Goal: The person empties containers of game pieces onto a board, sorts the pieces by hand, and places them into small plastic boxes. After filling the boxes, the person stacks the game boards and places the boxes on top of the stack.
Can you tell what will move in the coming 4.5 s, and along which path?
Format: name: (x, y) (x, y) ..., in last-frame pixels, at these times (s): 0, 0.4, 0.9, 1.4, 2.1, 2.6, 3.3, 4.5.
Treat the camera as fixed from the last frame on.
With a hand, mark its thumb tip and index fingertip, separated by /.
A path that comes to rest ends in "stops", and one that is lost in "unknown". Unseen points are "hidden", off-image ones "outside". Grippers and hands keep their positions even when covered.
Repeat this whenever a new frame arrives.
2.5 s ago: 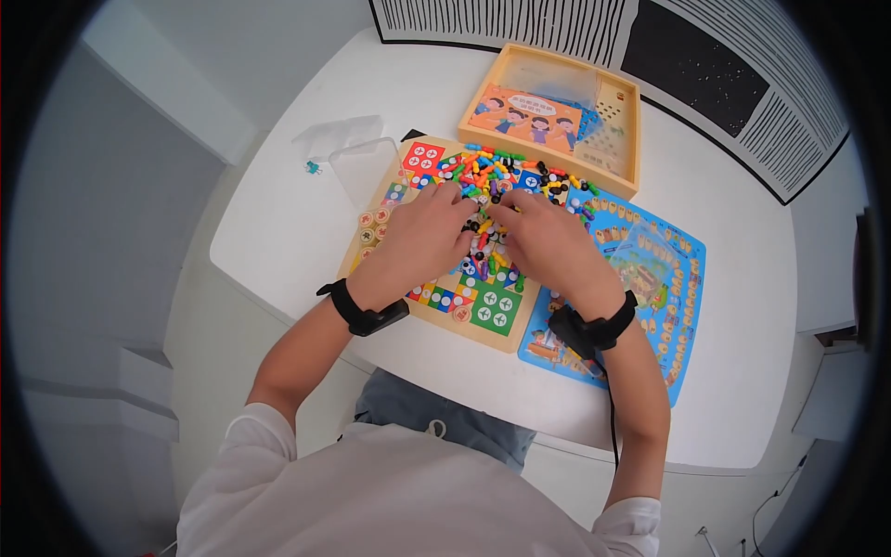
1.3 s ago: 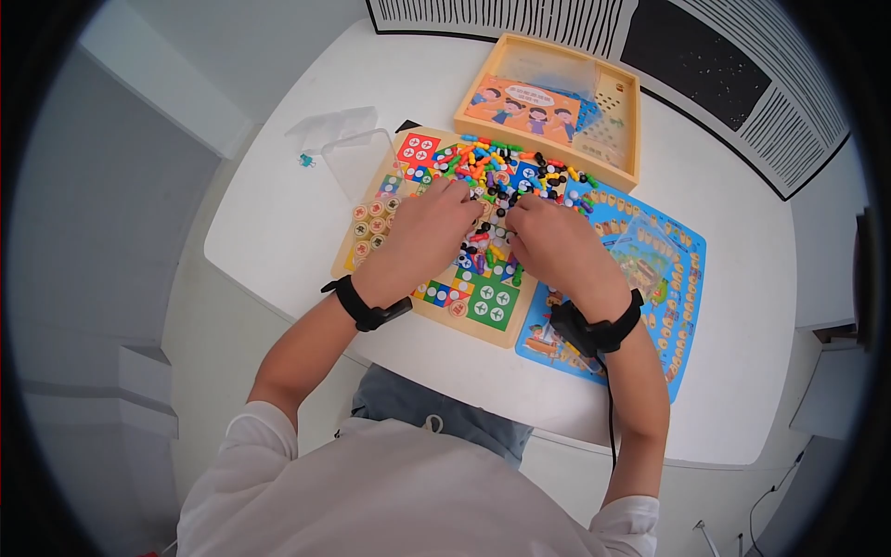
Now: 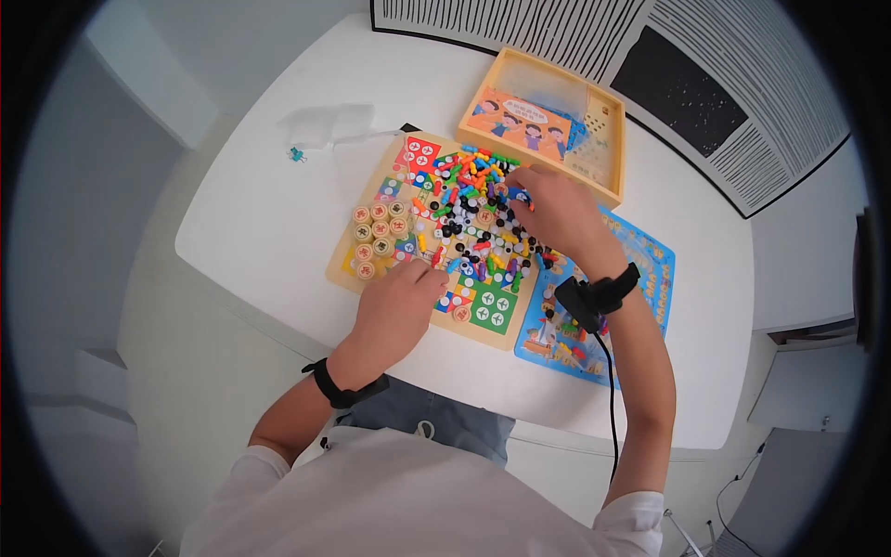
left hand: (437, 291)/(440, 283) (456, 326)/(447, 294) (476, 318)/(473, 304) (483, 312)/(484, 304) (465, 322)/(471, 301) (466, 330)/(470, 308) (437, 314)/(449, 292) (455, 325)/(461, 308)
right hand: (519, 203)/(516, 188) (485, 210)/(479, 191) (507, 200)/(500, 187) (504, 202)/(509, 194) (490, 216)/(490, 207) (486, 219)/(484, 204) (488, 219)/(490, 212) (493, 228)/(493, 214)

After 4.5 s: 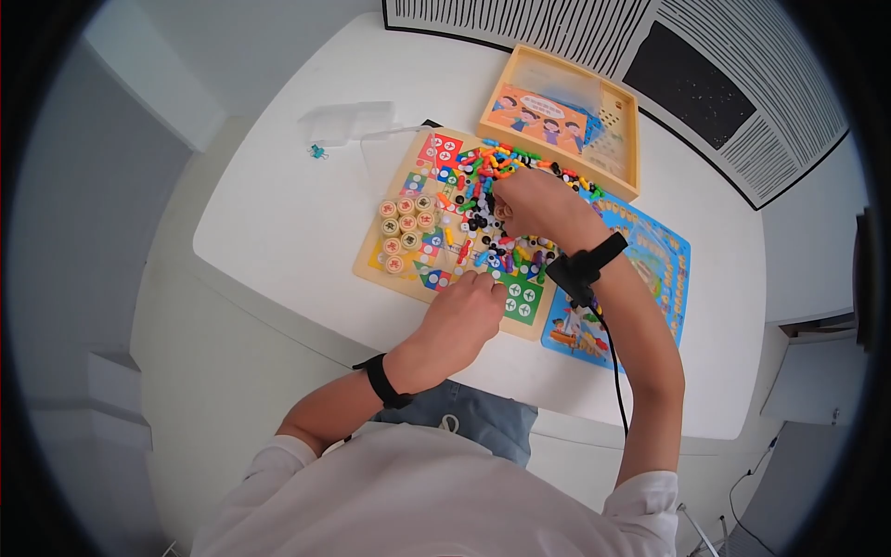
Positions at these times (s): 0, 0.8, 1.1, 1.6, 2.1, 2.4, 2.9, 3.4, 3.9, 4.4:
round wooden chess disc: hidden hidden (489, 299) (468, 276) (446, 253) (432, 239) (440, 242) (444, 241) (464, 248) (464, 248)
round wooden chess disc: (503, 212) (519, 225) (505, 295) hidden hidden hidden hidden hidden hidden hidden
left hand: (483, 316)/(488, 300) (487, 307)/(494, 284) (488, 309)/(494, 283) (500, 309)/(508, 291) (489, 304)/(491, 288) (427, 251)/(425, 228) (428, 250)/(428, 231) (436, 249)/(433, 233) (460, 243)/(461, 224) (494, 215)/(502, 207)
right hand: (518, 221)/(517, 207) (518, 236)/(521, 222) (507, 308)/(502, 286) (537, 291)/(534, 263) (558, 284)/(556, 264) (568, 280)/(566, 262) (565, 284)/(568, 271) (559, 287)/(560, 275) (559, 288)/(559, 273) (553, 315)/(551, 291)

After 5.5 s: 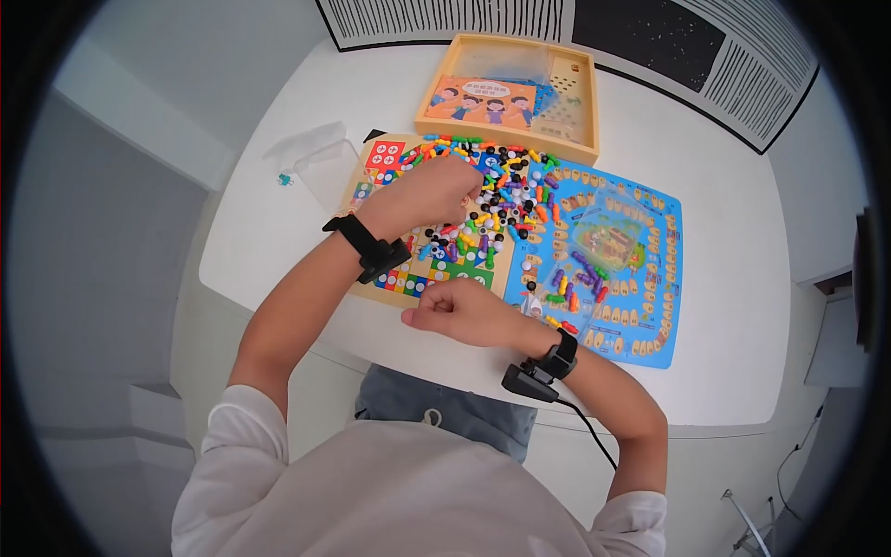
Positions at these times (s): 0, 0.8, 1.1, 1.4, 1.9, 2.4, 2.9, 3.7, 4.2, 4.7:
round wooden chess disc: (469, 203) (356, 252) hidden hidden hidden hidden hidden hidden hidden hidden
left hand: (456, 206)/(466, 196) (355, 262)/(362, 240) (365, 266)/(372, 242) (368, 264)/(377, 242) (371, 279)/(353, 259) (379, 280)/(361, 266) (377, 271)/(368, 266) (365, 276)/(362, 273) stops

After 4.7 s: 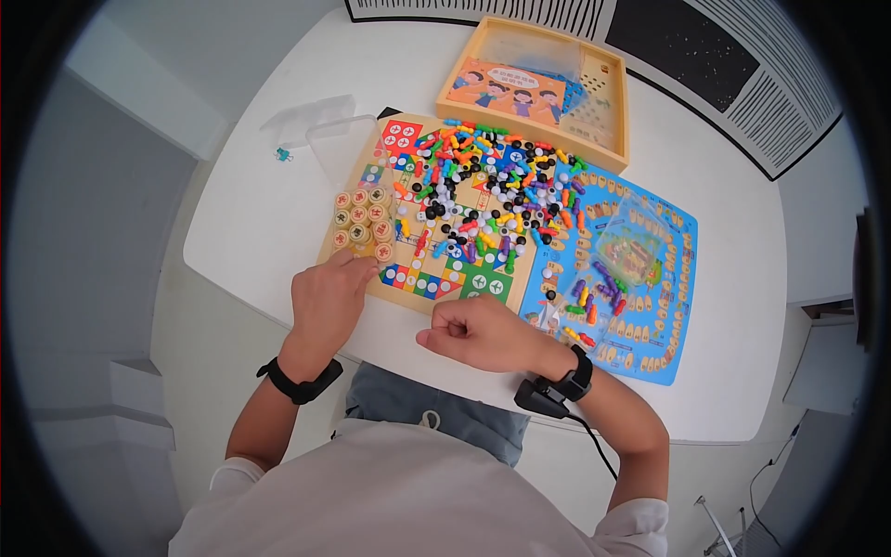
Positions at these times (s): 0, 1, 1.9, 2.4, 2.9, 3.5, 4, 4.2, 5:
clear hinged box of wooden chess discs: (362, 228) (359, 228) (377, 228) (371, 240) (373, 225) (310, 216) (289, 212) stops
left hand: (373, 270)/(369, 268) (280, 133)/(331, 147) (391, 265)/(403, 214) (357, 271)/(399, 209) (361, 267)/(394, 219) (309, 249)/(330, 205) (317, 224)/(332, 157) (424, 159)/(431, 132) (444, 144)/(444, 119)

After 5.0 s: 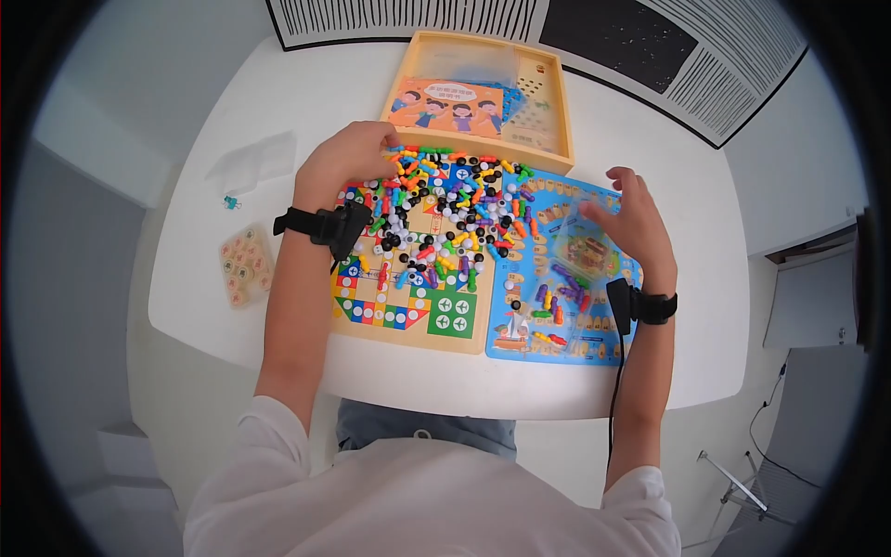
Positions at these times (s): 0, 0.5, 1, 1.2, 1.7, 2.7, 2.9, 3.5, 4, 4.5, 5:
clear hinged box of colored pegs: (562, 294) (543, 289) (532, 270) stops
orange plastic peg: hidden (396, 161) (393, 165) (395, 163) (509, 206) hidden hidden hidden hidden hidden hidden
orange plastic peg: hidden hidden hidden hidden hidden (525, 225) (525, 225) (544, 216) hidden hidden hidden
yellow plastic peg: hidden hidden hidden hidden hidden hidden hidden (417, 169) (513, 232) hidden hidden
left hand: (390, 172)/(386, 145) (385, 176)/(390, 157) (380, 163)/(386, 156) (383, 160)/(389, 153) (494, 205)/(504, 197) (397, 172)/(402, 152) (399, 178)/(404, 156) (400, 171)/(408, 163) (494, 226)/(486, 216) (487, 206)/(487, 195) (482, 206)/(481, 199)
right hand: (591, 201)/(613, 177) (607, 221)/(618, 233) (612, 222)/(621, 213) (555, 208)/(563, 194) (539, 211)/(541, 203) (540, 226)/(547, 220) (542, 230)/(548, 216) (557, 218)/(558, 210) (545, 256)/(544, 244) (529, 225)/(534, 215) (531, 220)/(529, 206)

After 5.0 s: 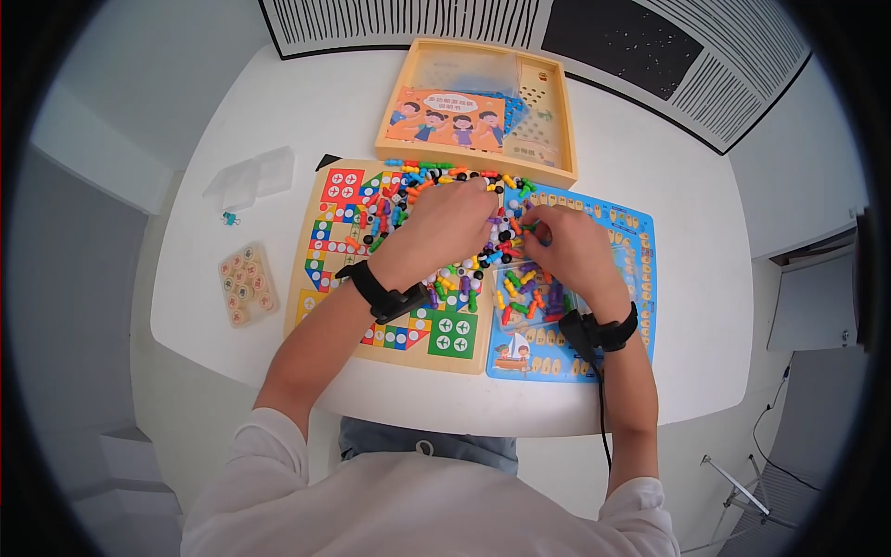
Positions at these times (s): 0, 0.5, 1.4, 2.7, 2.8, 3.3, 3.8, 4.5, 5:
green plastic peg: hidden hidden hidden (535, 218) (537, 218) (553, 218) hidden hidden hidden
left hand: (483, 224)/(482, 216) (482, 234)/(477, 223) (464, 208)/(463, 191) (387, 170)/(404, 161) (381, 169)/(391, 154) (380, 174)/(386, 163) (382, 170)/(382, 164) (503, 279)/(503, 264) (401, 173)/(406, 163)
right hand: (533, 239)/(531, 224) (540, 241)/(541, 231) (545, 280)/(549, 273) (541, 228)/(536, 214) (542, 228)/(537, 211) (552, 228)/(549, 214) (546, 264)/(545, 254) (525, 232)/(522, 226) (534, 233)/(534, 220)

